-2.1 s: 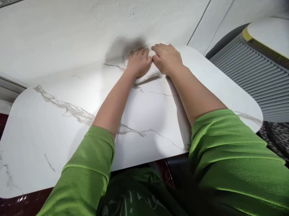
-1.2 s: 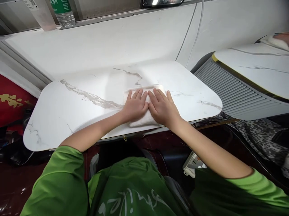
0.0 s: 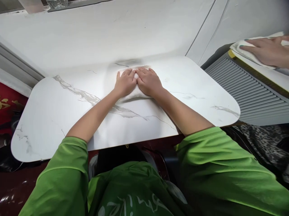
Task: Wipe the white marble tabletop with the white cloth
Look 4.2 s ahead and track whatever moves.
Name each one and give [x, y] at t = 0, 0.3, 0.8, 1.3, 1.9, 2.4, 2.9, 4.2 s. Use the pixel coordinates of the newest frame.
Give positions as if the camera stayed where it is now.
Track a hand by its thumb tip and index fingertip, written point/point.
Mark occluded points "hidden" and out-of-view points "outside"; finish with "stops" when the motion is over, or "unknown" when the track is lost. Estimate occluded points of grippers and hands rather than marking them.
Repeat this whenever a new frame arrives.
folded white cloth: [135, 83] [132, 75] [131, 71] [130, 73] [130, 98] [128, 125] [125, 113] [120, 74]
left hand: [133, 78]/[136, 71] [130, 70]/[135, 64] [132, 61]/[133, 60] [131, 66]/[133, 61] [130, 94]/[132, 85] [126, 120]/[128, 107] [122, 108]/[125, 98] [120, 66]/[121, 63]
right hand: [138, 77]/[134, 70] [135, 68]/[131, 64] [131, 61]/[129, 62] [133, 66]/[130, 64] [133, 92]/[130, 83] [130, 119]/[128, 105] [127, 107]/[123, 96] [121, 66]/[118, 65]

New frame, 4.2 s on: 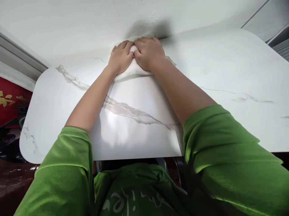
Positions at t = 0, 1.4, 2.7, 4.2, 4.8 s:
folded white cloth: [134, 61] [128, 123] [109, 70] [107, 104] [101, 133]
left hand: [135, 49]/[136, 44] [126, 114]/[130, 101] [105, 66]/[111, 59] [103, 100]/[107, 89] [98, 131]/[102, 115]
right hand: [135, 49]/[131, 48] [130, 116]/[126, 98] [108, 63]/[106, 62] [108, 99]/[106, 87] [103, 130]/[100, 114]

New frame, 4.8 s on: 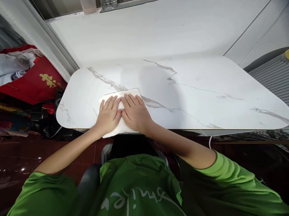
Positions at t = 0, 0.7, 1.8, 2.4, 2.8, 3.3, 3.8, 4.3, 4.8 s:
folded white cloth: [120, 113] [114, 88] [114, 70] [115, 80] [111, 104] [107, 114] [105, 103] [101, 85] [100, 76]
left hand: [119, 109]/[122, 100] [112, 86]/[116, 80] [112, 66]/[114, 63] [114, 77]/[116, 72] [110, 99]/[114, 91] [105, 111]/[110, 102] [103, 100]/[107, 93] [99, 81]/[102, 76] [98, 71]/[102, 68]
right hand: [123, 109]/[120, 99] [116, 84]/[113, 81] [114, 65]/[112, 64] [116, 75]/[114, 72] [113, 99]/[111, 91] [108, 111]/[106, 101] [106, 99]/[105, 92] [101, 80]/[100, 78] [100, 69]/[100, 68]

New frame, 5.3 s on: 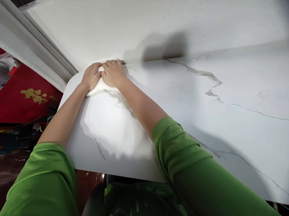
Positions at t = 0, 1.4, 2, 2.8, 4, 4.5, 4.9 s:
folded white cloth: [103, 77] [94, 124] [73, 150] [74, 106] [86, 78] [86, 81] [84, 98]
left hand: [100, 72]/[103, 66] [93, 120]/[98, 107] [69, 147]/[74, 130] [73, 101]/[77, 93] [83, 74]/[86, 68] [85, 73]/[85, 69] [83, 93]/[85, 85]
right hand: [103, 70]/[104, 68] [94, 124]/[96, 107] [67, 153]/[72, 130] [73, 104]/[75, 95] [83, 72]/[84, 70] [81, 76]/[84, 71] [83, 96]/[84, 87]

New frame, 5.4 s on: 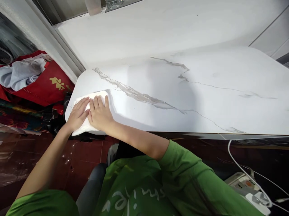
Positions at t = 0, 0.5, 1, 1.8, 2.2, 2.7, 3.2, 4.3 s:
folded white cloth: [89, 112] [96, 121] [108, 118] [111, 80] [111, 72] [112, 71] [116, 80] [145, 117]
left hand: [89, 109]/[92, 100] [94, 117]/[97, 106] [107, 114]/[111, 103] [110, 76]/[111, 71] [111, 69]/[112, 64] [112, 66]/[113, 62] [115, 76]/[117, 70] [147, 112]/[149, 100]
right hand: [88, 112]/[91, 100] [94, 121]/[95, 107] [107, 118]/[107, 105] [111, 76]/[109, 71] [111, 68]/[111, 63] [113, 66]/[111, 62] [118, 76]/[116, 70] [148, 114]/[142, 99]

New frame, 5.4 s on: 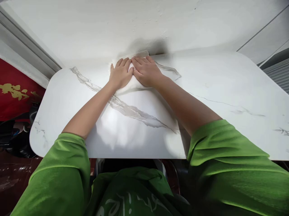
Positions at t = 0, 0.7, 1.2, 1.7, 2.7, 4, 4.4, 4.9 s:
folded white cloth: [132, 74] [132, 68] [145, 100] [168, 131] [162, 80] [163, 74] [175, 106] [212, 129]
left hand: [133, 68]/[134, 61] [131, 65]/[132, 57] [144, 96]/[144, 85] [173, 128]/[169, 110] [164, 74]/[166, 66] [164, 70]/[166, 62] [180, 102]/[177, 89] [227, 131]/[215, 109]
right hand: [131, 67]/[127, 61] [132, 63]/[128, 57] [148, 97]/[140, 84] [178, 129]/[169, 109] [167, 74]/[160, 63] [168, 68]/[161, 60] [184, 103]/[173, 87] [233, 128]/[212, 109]

